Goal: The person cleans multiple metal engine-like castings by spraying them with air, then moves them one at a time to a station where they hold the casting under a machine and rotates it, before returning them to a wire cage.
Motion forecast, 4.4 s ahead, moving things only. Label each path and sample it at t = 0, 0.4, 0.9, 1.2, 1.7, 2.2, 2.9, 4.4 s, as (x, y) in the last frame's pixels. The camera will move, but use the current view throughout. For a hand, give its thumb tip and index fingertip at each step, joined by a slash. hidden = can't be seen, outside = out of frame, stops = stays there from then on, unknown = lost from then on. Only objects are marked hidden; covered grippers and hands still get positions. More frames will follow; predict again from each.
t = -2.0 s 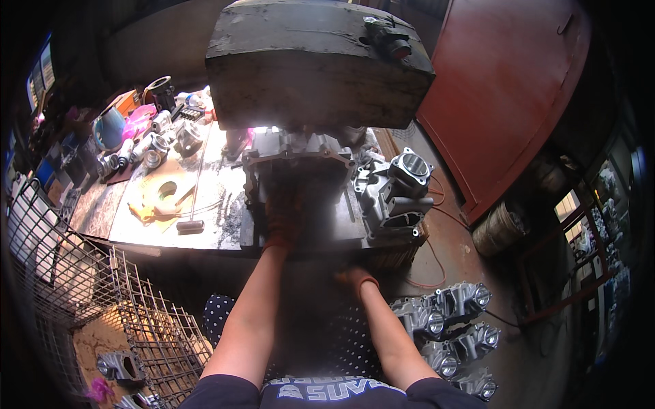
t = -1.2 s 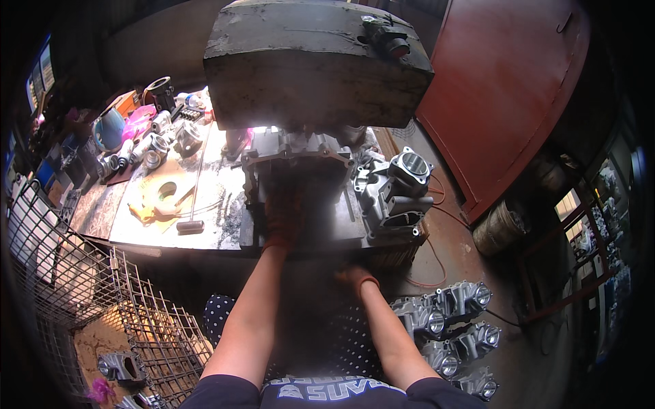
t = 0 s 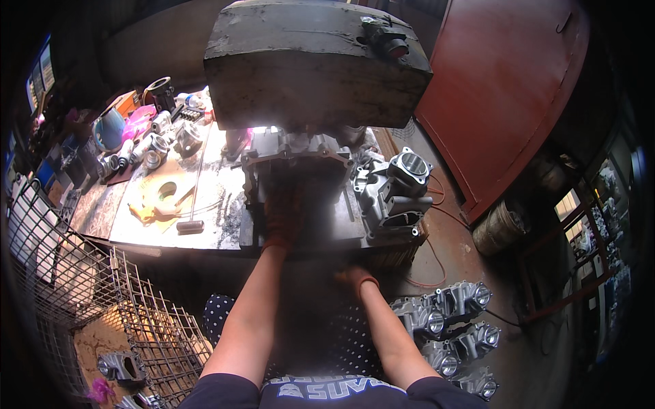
left hand: (304, 211)/(300, 183) (304, 211)/(299, 184) (293, 204)/(286, 185) (303, 212)/(296, 190) stops

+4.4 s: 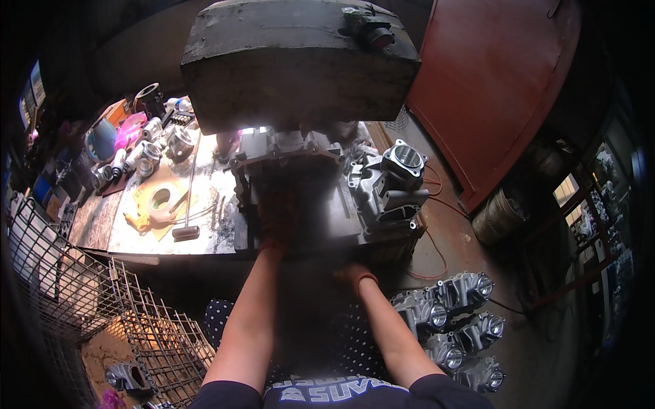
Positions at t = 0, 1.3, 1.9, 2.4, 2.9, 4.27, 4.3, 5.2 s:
silver cast metal engine housing: (290, 180) (295, 182) (301, 181) (295, 179) (292, 179) (456, 354) (464, 364) (406, 395)
left hand: (297, 210)/(290, 185) (292, 207)/(291, 187) (299, 208)/(295, 184) (303, 206)/(298, 183) (299, 204)/(294, 179) (429, 388)/(459, 352) (432, 396)/(466, 368) (167, 256)/(167, 232)
right hand: (333, 274)/(341, 273) (331, 201)/(340, 193) (337, 201)/(345, 194) (331, 202)/(341, 196) (327, 201)/(337, 194) (519, 290)/(508, 278) (528, 306)/(519, 292) (419, 397)/(422, 392)

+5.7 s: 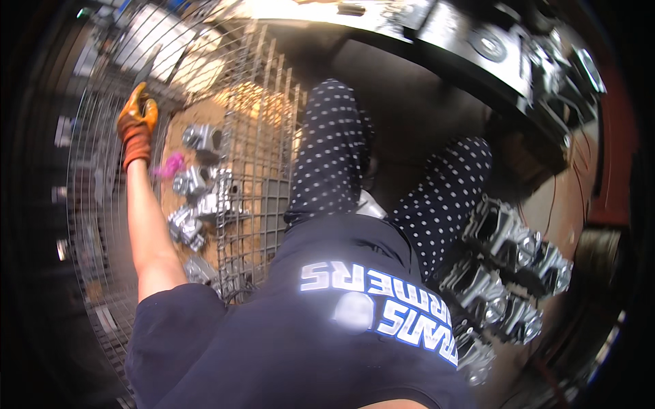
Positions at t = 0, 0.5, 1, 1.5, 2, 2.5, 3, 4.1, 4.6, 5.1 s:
silver cast metal engine housing: (221, 198) (221, 198) (221, 203) (190, 197) (189, 33) (459, 35) (487, 15) (480, 3) (477, 4) outside
left hand: (150, 101)/(145, 83) (195, 203)/(183, 194) (217, 211)/(228, 215) (186, 190)/(178, 183) (166, 91)/(174, 80) outside outside outside outside outside
right hand: (467, 325)/(471, 323) (511, 284)/(514, 283) (512, 268)/(514, 270) (375, 101)/(372, 94) (260, 36)/(260, 35) (522, 87)/(516, 64) (549, 52)/(560, 50) (545, 36)/(557, 34) unknown

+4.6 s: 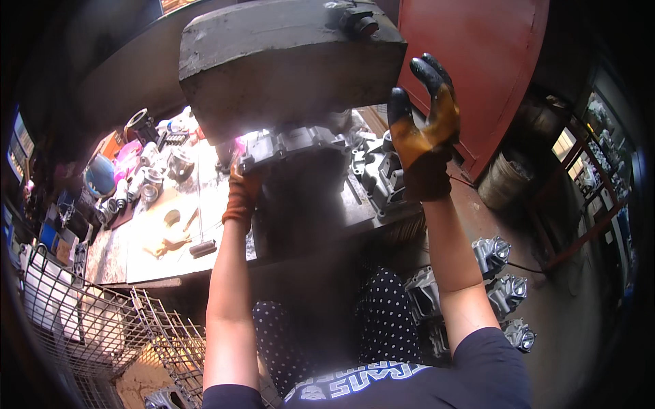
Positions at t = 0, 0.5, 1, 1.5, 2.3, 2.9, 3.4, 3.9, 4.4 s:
left hand: (265, 166)/(260, 158) (238, 192)/(237, 179) (271, 223)/(245, 212) (317, 209)/(295, 189) (308, 200)/(298, 179) (312, 193)/(307, 169) (313, 196)/(309, 177) (322, 188)/(319, 172) (299, 203)/(296, 186)
right hand: (407, 87)/(421, 69) (386, 41)/(396, 19) (350, 252)/(349, 238) (350, 256)/(356, 248) (354, 259)/(360, 248) stops

